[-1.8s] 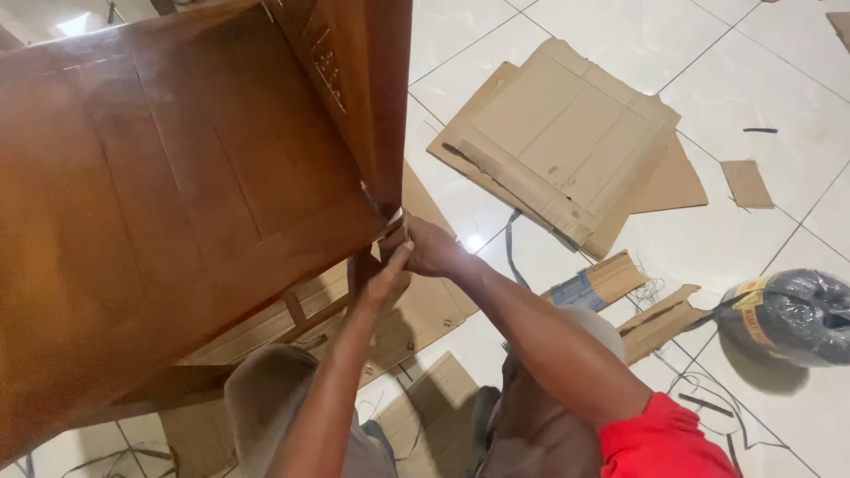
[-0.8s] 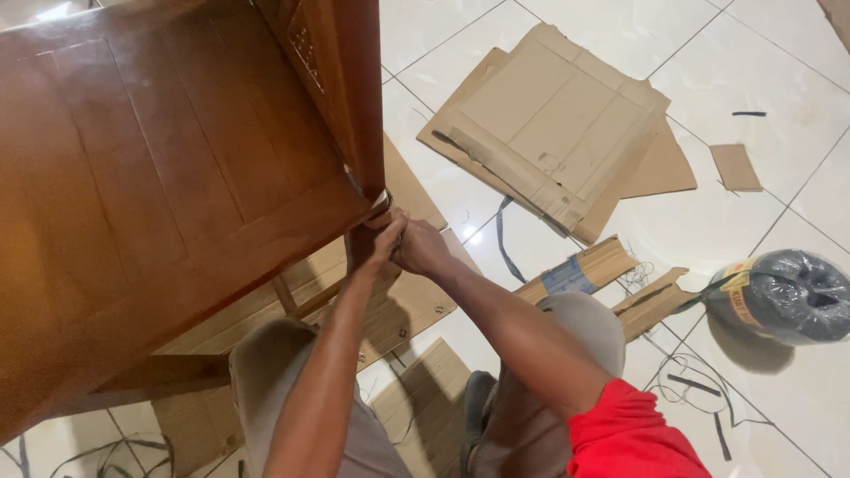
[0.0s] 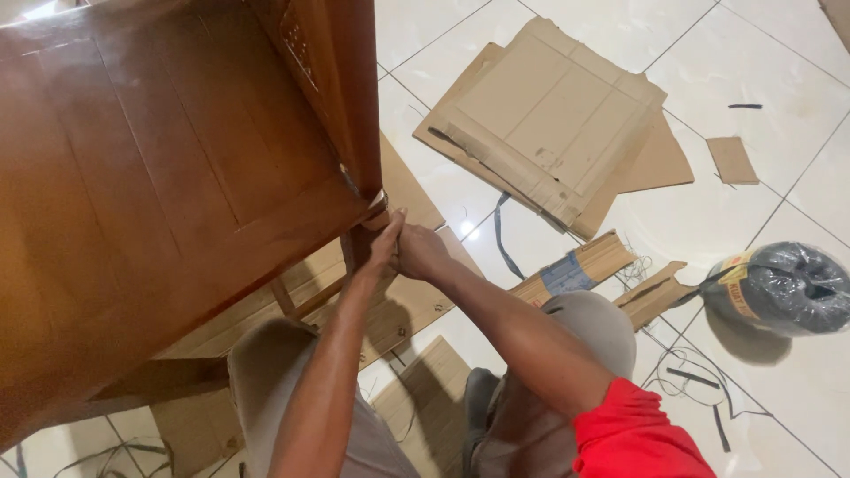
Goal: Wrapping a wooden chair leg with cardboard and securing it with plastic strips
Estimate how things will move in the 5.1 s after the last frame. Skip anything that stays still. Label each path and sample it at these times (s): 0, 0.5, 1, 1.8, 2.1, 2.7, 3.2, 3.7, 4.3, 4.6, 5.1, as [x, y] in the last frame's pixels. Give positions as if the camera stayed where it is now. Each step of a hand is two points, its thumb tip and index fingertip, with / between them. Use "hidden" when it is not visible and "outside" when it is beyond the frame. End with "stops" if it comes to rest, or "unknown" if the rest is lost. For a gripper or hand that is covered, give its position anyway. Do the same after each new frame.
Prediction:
folded cardboard sleeve: [379, 219] [380, 220] [384, 227] [392, 235] [388, 239] [387, 251] stops
short black plastic strip: hidden hidden hidden hidden hidden [283, 346] [283, 346] [283, 346] [290, 348] [351, 346] [411, 324]
left hand: [406, 202]/[388, 209] [407, 210]/[350, 214] [397, 234]/[384, 239] [407, 248]/[384, 246] [404, 263]/[375, 265] [412, 305]/[408, 297] [345, 380]/[343, 375] [306, 437]/[292, 433] [300, 442]/[273, 441] [301, 409]/[298, 398] [381, 395]/[383, 389]
right hand: [388, 256]/[400, 236] [461, 283]/[465, 261] [555, 287]/[561, 271] [537, 310]/[544, 295] [523, 315]/[530, 301] [450, 340]/[456, 329] [361, 396]/[363, 381] [303, 445]/[306, 423] [344, 415]/[348, 398] [313, 379]/[326, 373] [353, 330]/[355, 326]

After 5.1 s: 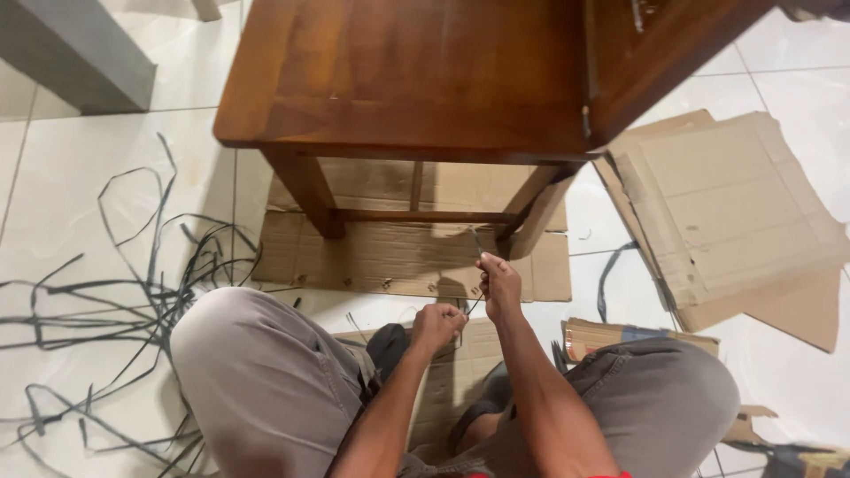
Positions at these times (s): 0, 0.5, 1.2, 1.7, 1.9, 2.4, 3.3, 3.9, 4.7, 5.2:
folded cardboard sleeve: [539, 218] [539, 218] [553, 200] [554, 190] [556, 185] [566, 182] [553, 191] [560, 188] [578, 170] [577, 169]
short black plastic strip: [478, 297] [513, 289] [557, 202] [565, 244] [568, 260] [559, 260] [567, 254] [558, 249] [514, 215] [524, 218]
left hand: [462, 321]/[463, 318] [522, 268]/[515, 249] [573, 191]/[570, 183] [556, 211]/[552, 184] [590, 185]/[555, 172] [602, 179]/[572, 180] [540, 183]/[543, 178] [526, 186]/[529, 191] [549, 193]/[554, 191] [563, 192]/[569, 193]
right hand: [483, 255]/[483, 254] [564, 255]/[563, 257] [572, 204]/[593, 170] [567, 186]/[581, 153] [563, 186]/[574, 152] [568, 181]/[567, 167] [562, 180]/[570, 163] [555, 173]/[575, 147] [575, 182]/[587, 164] [594, 181]/[589, 179]

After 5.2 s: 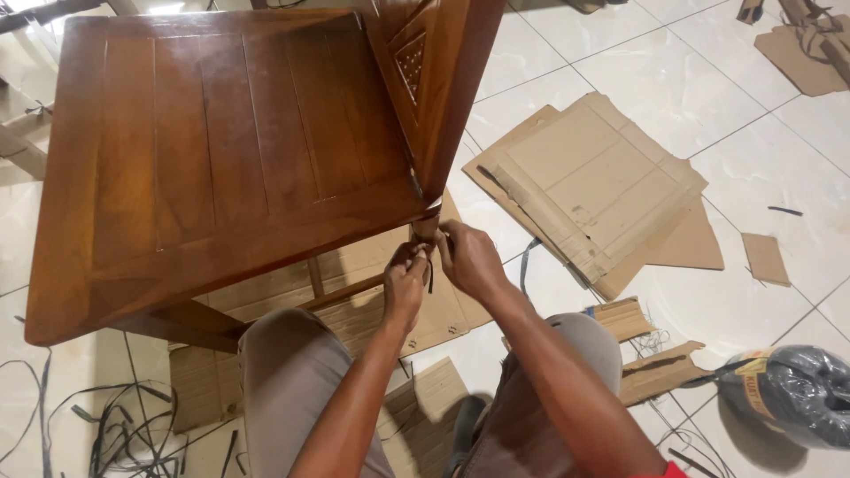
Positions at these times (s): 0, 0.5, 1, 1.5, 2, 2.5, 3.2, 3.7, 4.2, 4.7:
short black plastic strip: [429, 262] [431, 244] [433, 251] [429, 256] [425, 255] [432, 265] [421, 259] [419, 242] stops
left hand: [422, 254]/[429, 253] [428, 247]/[433, 245] [436, 240]/[427, 241] [439, 242]/[429, 239] [437, 249]/[428, 238] [431, 261]/[427, 255] [419, 261]/[429, 246] [408, 253]/[418, 247] [404, 244]/[412, 246] [412, 251]/[408, 256]
right hand: [441, 239]/[439, 235] [445, 257]/[440, 250] [443, 264]/[436, 259] [437, 274]/[431, 266] [434, 280]/[431, 280] [429, 247]/[431, 249] [421, 248]/[427, 252] [427, 257]/[423, 246] [431, 264]/[418, 246] [427, 260]/[415, 243]

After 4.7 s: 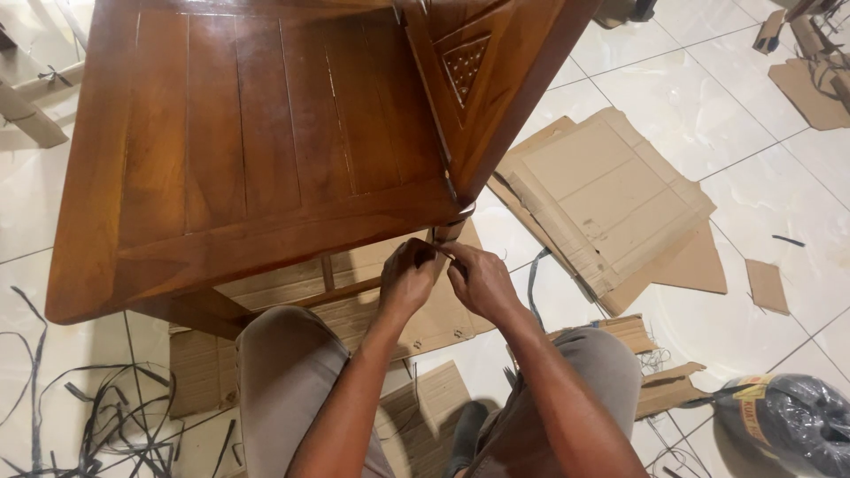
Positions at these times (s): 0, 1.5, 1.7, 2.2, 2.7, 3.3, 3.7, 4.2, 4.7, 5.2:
left hand: [436, 256]/[430, 260] [433, 244]/[432, 255] [434, 242]/[434, 252] [437, 241]/[435, 250] [439, 248]/[437, 249] [436, 255]/[433, 257] [431, 247]/[433, 256] [427, 239]/[424, 237] [437, 242]/[433, 243] [432, 234]/[430, 236]
right hand: [454, 266]/[441, 249] [445, 259]/[441, 258] [443, 259]/[442, 256] [448, 254]/[451, 248] [446, 261]/[440, 255] [444, 259]/[441, 257] [448, 258]/[451, 256] [460, 260]/[462, 257] [455, 263]/[447, 259] [458, 263]/[449, 258]

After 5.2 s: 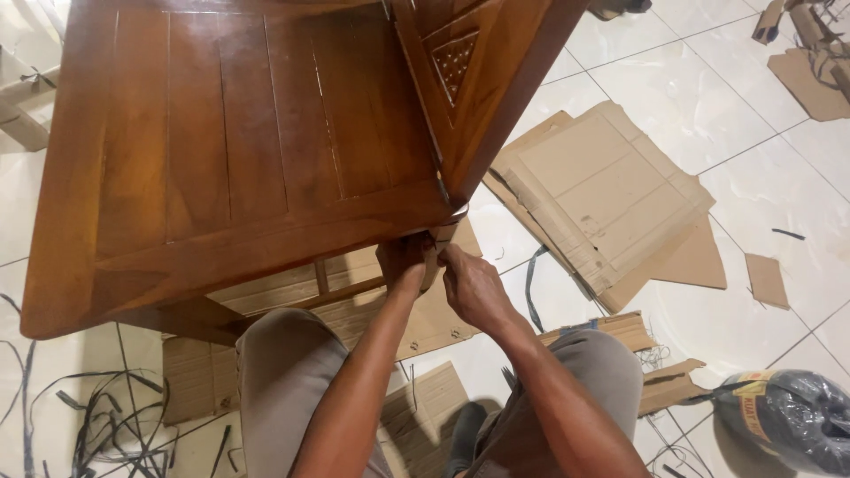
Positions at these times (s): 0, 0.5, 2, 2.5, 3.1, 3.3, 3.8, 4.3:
short black plastic strip: [440, 242] [439, 244] [438, 263] [435, 263] [432, 255] [429, 250] stops
left hand: [424, 237]/[422, 239] [426, 253]/[423, 251] [437, 279]/[436, 268] [432, 284]/[432, 274] [428, 272]/[430, 269] [419, 251]/[426, 251] [431, 246]/[426, 270] [433, 247]/[429, 265]
right hand: [450, 269]/[441, 263] [459, 265]/[449, 261] [436, 258]/[439, 264] stops

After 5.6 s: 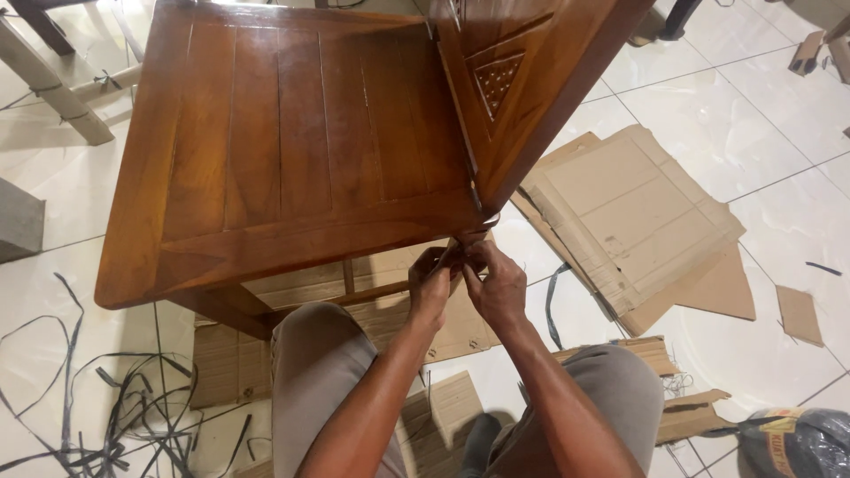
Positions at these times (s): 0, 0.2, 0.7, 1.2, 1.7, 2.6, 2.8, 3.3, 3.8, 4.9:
left hand: [457, 249]/[457, 259] [459, 248]/[459, 260] [455, 260]/[458, 263] [454, 267]/[455, 270] [458, 261]/[457, 263] [460, 255]/[464, 255] [461, 252]/[459, 253] [459, 249]/[455, 251] [450, 310]/[452, 315] [449, 359]/[446, 352]
right hand: [465, 265]/[468, 254] [465, 264]/[466, 259] [466, 263]/[463, 257] [466, 262]/[464, 256] [465, 263]/[463, 257] [473, 269]/[479, 276] [467, 268]/[474, 279] [460, 286]/[469, 296] [462, 329]/[470, 336] [470, 344]/[475, 349]

